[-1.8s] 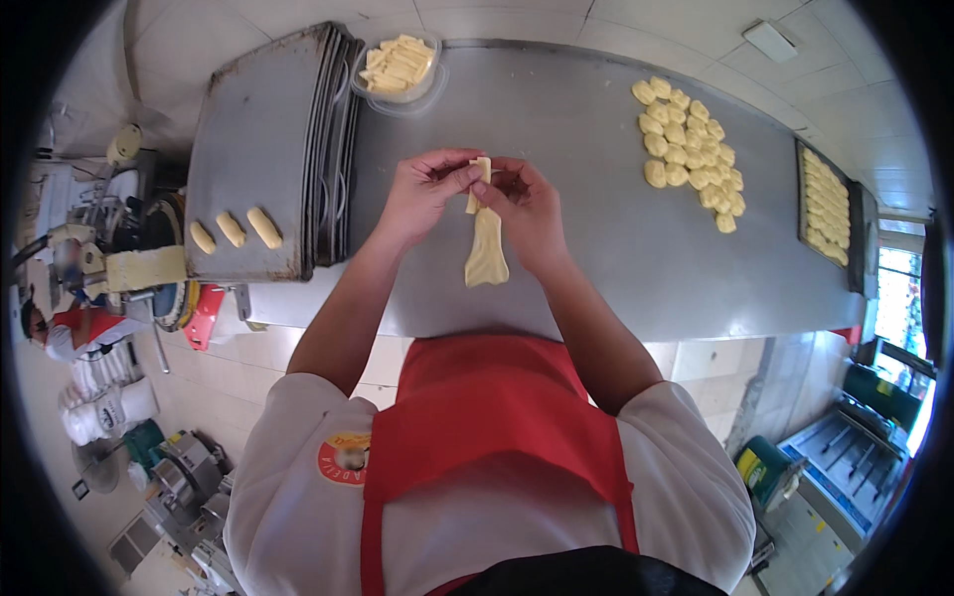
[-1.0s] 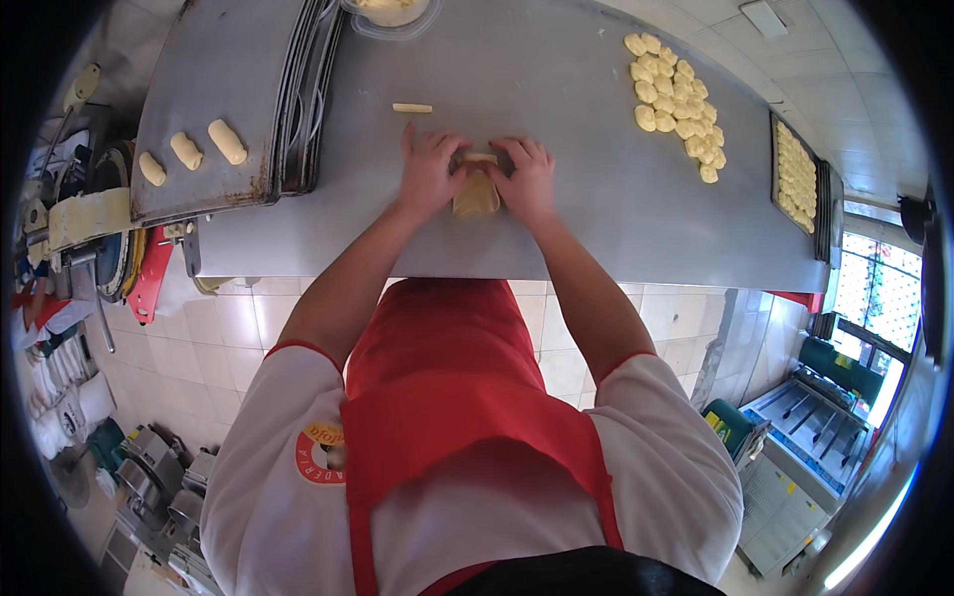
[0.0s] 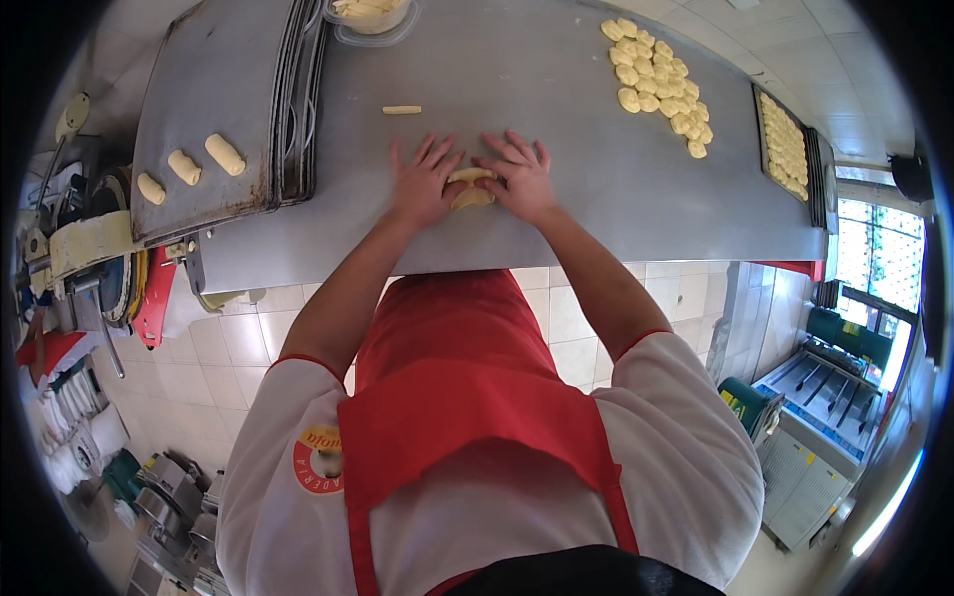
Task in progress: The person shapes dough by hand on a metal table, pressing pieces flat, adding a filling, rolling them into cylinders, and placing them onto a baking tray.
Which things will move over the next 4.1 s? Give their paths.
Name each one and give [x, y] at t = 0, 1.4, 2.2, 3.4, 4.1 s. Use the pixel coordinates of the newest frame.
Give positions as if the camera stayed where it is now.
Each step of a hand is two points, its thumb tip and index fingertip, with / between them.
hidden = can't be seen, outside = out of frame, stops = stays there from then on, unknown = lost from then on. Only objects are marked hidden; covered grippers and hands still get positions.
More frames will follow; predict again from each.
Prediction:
pale yellow dough piece: [473, 185] [482, 204] [477, 210] [166, 106] [164, 105]
left hand: [467, 188]/[466, 159] [468, 208]/[471, 178] [456, 225]/[439, 193] [123, 314]/[104, 296] [369, 212]/[378, 154]
right hand: [484, 192]/[481, 169] [482, 213]/[479, 177] [493, 220]/[508, 197] [181, 105]/[187, 76] [600, 153]/[612, 132]

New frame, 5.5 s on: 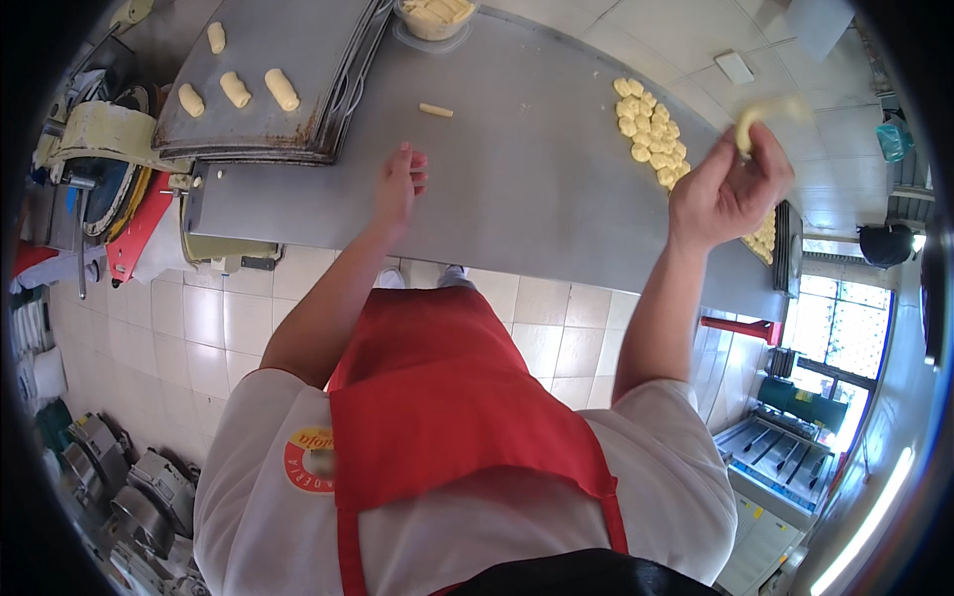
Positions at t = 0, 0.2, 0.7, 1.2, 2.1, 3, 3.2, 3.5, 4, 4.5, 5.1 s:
pale yellow dough piece: [760, 119] [502, 174] [498, 180] [493, 186] [496, 199] [492, 201] [491, 195] [494, 194] [496, 209] [493, 205] [489, 215]
pale cheese stick: [435, 110] [435, 110] [435, 110] [489, 159] hidden hidden hidden hidden hidden hidden hidden
left hand: [418, 148]/[428, 159] [475, 195]/[477, 177] [468, 217]/[479, 191] [482, 168]/[489, 152] [483, 198]/[492, 174] [477, 202]/[488, 179] [481, 199]/[493, 177] [481, 205]/[491, 183] [481, 214]/[486, 189] [482, 215]/[488, 192] [464, 224]/[458, 197]
right hand: [649, 126]/[670, 115] [501, 224]/[497, 213] [501, 242]/[502, 204] [537, 178]/[533, 155] [500, 204]/[501, 184] [495, 210]/[495, 191] [495, 206]/[496, 186] [494, 209]/[498, 188] [493, 219]/[497, 195] [491, 222]/[493, 198] [498, 234]/[513, 217]

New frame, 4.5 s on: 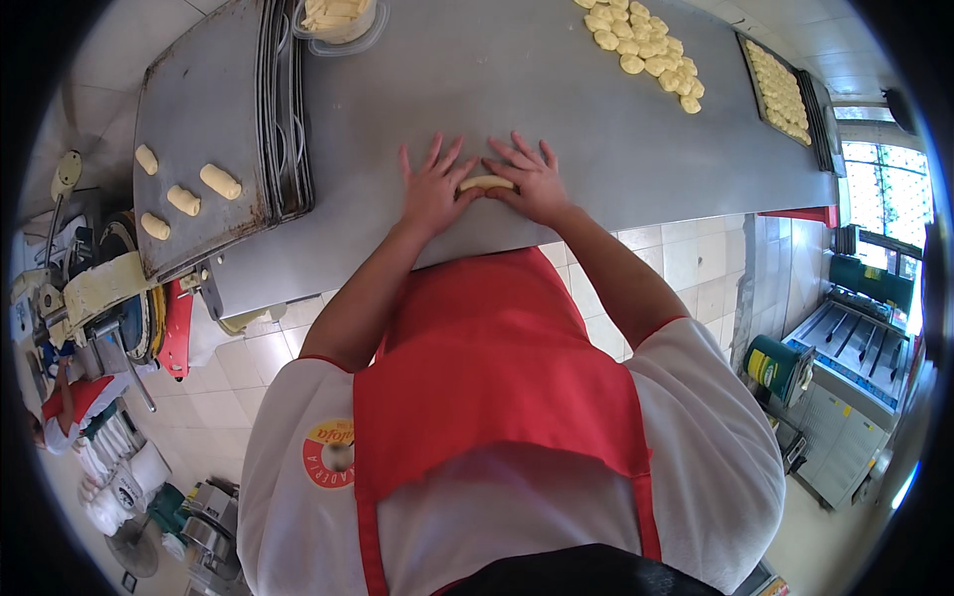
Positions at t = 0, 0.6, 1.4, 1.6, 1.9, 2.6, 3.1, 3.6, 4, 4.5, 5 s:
pale yellow dough piece: [486, 182] [486, 193] [111, 95] [184, 124] stops
pale yellow dough piece: [690, 104] [690, 104] [690, 104] [690, 104] [690, 104] [686, 110] [600, 141] [527, 128] [478, 140] [479, 145] [475, 156]
left hand: [481, 194]/[479, 167] [466, 209]/[450, 185] [86, 405]/[44, 356] [140, 368]/[125, 317] [167, 328]/[166, 261] [523, 126]/[515, 89] [572, 99]/[574, 115] [402, 148]/[423, 151] [454, 197]/[449, 177] [481, 230]/[475, 182] [359, 18]/[350, 18]
right hand: [493, 198]/[486, 171] [505, 207]/[515, 183] [147, 118]/[136, 80] [206, 127]/[209, 91] [207, 131]/[211, 95] [679, 123]/[682, 109] [616, 155]/[620, 140] [549, 76]/[536, 79] [503, 202]/[492, 190] [510, 215]/[501, 170] [581, 175]/[572, 140]

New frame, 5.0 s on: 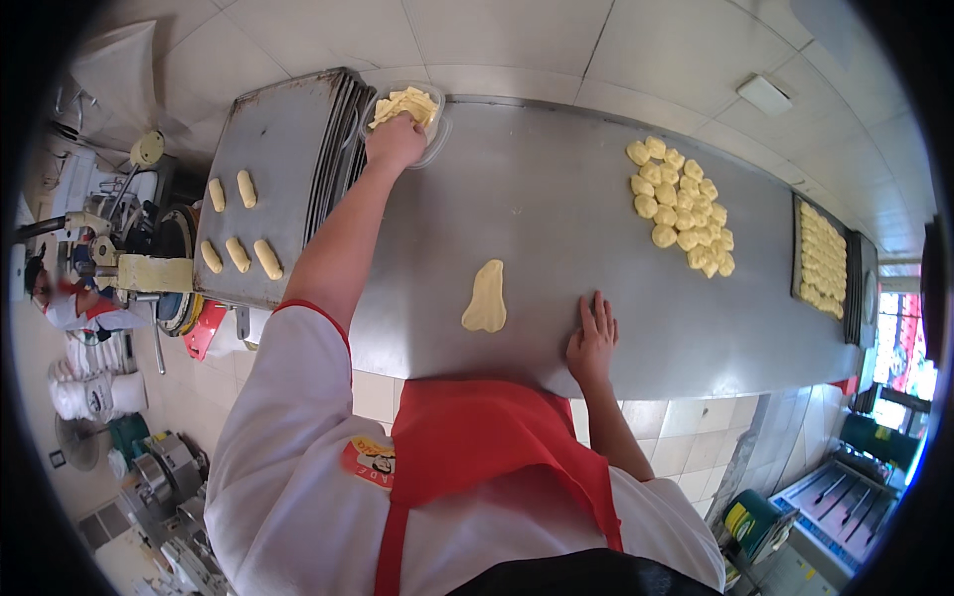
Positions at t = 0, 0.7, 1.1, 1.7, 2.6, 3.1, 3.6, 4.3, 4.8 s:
pale yellow dough piece: [486, 298] [486, 298] [492, 295] [486, 296] [495, 303] [491, 305] [495, 305] [492, 316] [485, 322]
pale cheese stick: hidden [427, 125] [497, 262] hidden hidden hidden hidden hidden hidden
left hand: [419, 129]/[413, 124] [428, 133]/[423, 127] [487, 267]/[486, 253] [477, 287]/[482, 266] [483, 307]/[492, 284] [482, 314]/[488, 286] [483, 313]/[490, 286] [483, 329]/[486, 304] [471, 333]/[461, 306]
right hand: [580, 334]/[583, 299] [566, 309]/[568, 279] [507, 268]/[509, 251] [496, 293]/[495, 272] [498, 310]/[499, 289] [496, 320]/[498, 300] [493, 319]/[499, 292] [491, 329]/[494, 302] [504, 338]/[520, 321]

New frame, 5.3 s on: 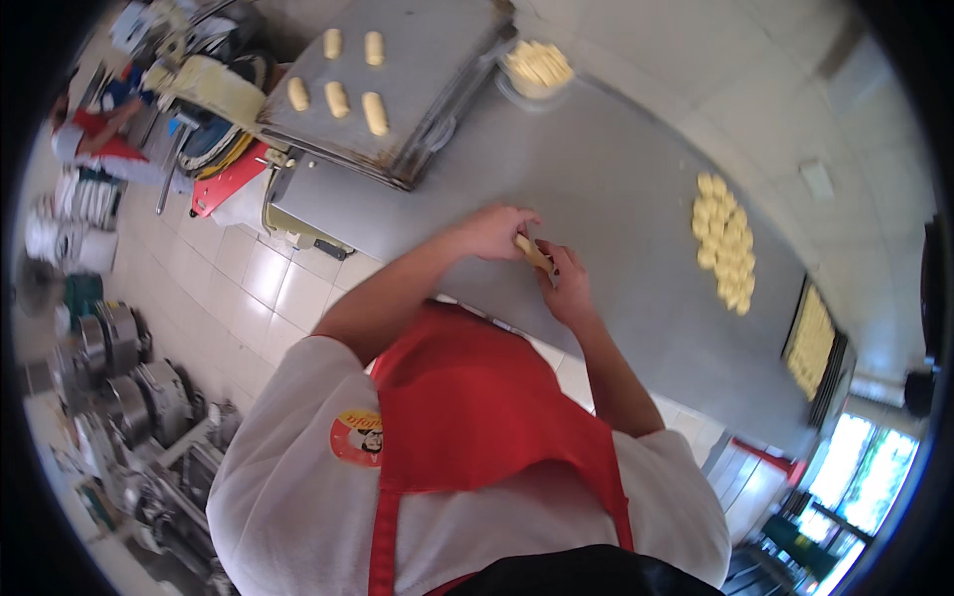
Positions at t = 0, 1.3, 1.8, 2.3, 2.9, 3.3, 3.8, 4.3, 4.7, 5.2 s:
pale yellow dough piece: [534, 253] [424, 55] stops
pale yellow dough piece: [726, 291] [726, 291] [732, 282] [628, 270] [840, 328] [578, 233] [569, 243] [559, 249] stops
pale cheese stick: hidden hidden hidden hidden hidden hidden hidden hidden [547, 65] [576, 218]
left hand: [517, 251]/[537, 222] [377, 156]/[420, 124] [660, 256]/[664, 240] [633, 235]/[614, 253] [508, 225]/[513, 218] [549, 276]/[565, 253] [533, 281]/[545, 248] [529, 71]/[537, 59] [543, 71]/[546, 63] [567, 222]/[579, 206]
right hand: [540, 264]/[539, 238] [658, 273]/[678, 265] [720, 288]/[730, 282] [639, 262]/[636, 257] [735, 277]/[759, 258] [568, 286]/[576, 260] [567, 302]/[579, 266] [598, 299]/[610, 272] [609, 292]/[619, 266] [583, 229]/[590, 217]

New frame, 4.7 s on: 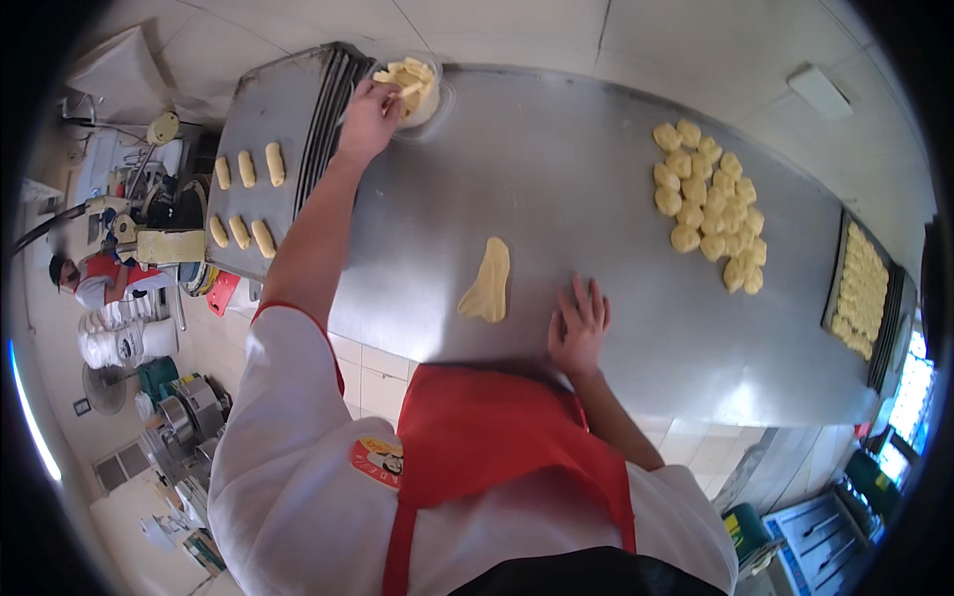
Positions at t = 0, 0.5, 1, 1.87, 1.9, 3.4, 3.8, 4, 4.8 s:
pale yellow dough piece: [489, 283] [499, 279] [500, 290] [499, 293] [501, 290] [501, 302] [501, 302] [493, 307] [401, 285]
pale cheese stick: [407, 91] [503, 241] hidden hidden hidden hidden hidden hidden hidden
left hand: [404, 101]/[405, 90] [495, 249]/[502, 228] [490, 275]/[503, 253] [488, 295]/[500, 272] [490, 294]/[501, 270] [485, 312]/[493, 282] [491, 315]/[496, 284] [482, 318]/[486, 288] [384, 290]/[391, 245]
right hand: [559, 314]/[563, 284] [514, 251]/[519, 235] [508, 283]/[510, 262] [505, 301]/[508, 280] [504, 299]/[508, 277] [500, 315]/[505, 286] [499, 315]/[505, 285] [497, 321]/[505, 292] [420, 297]/[406, 267]

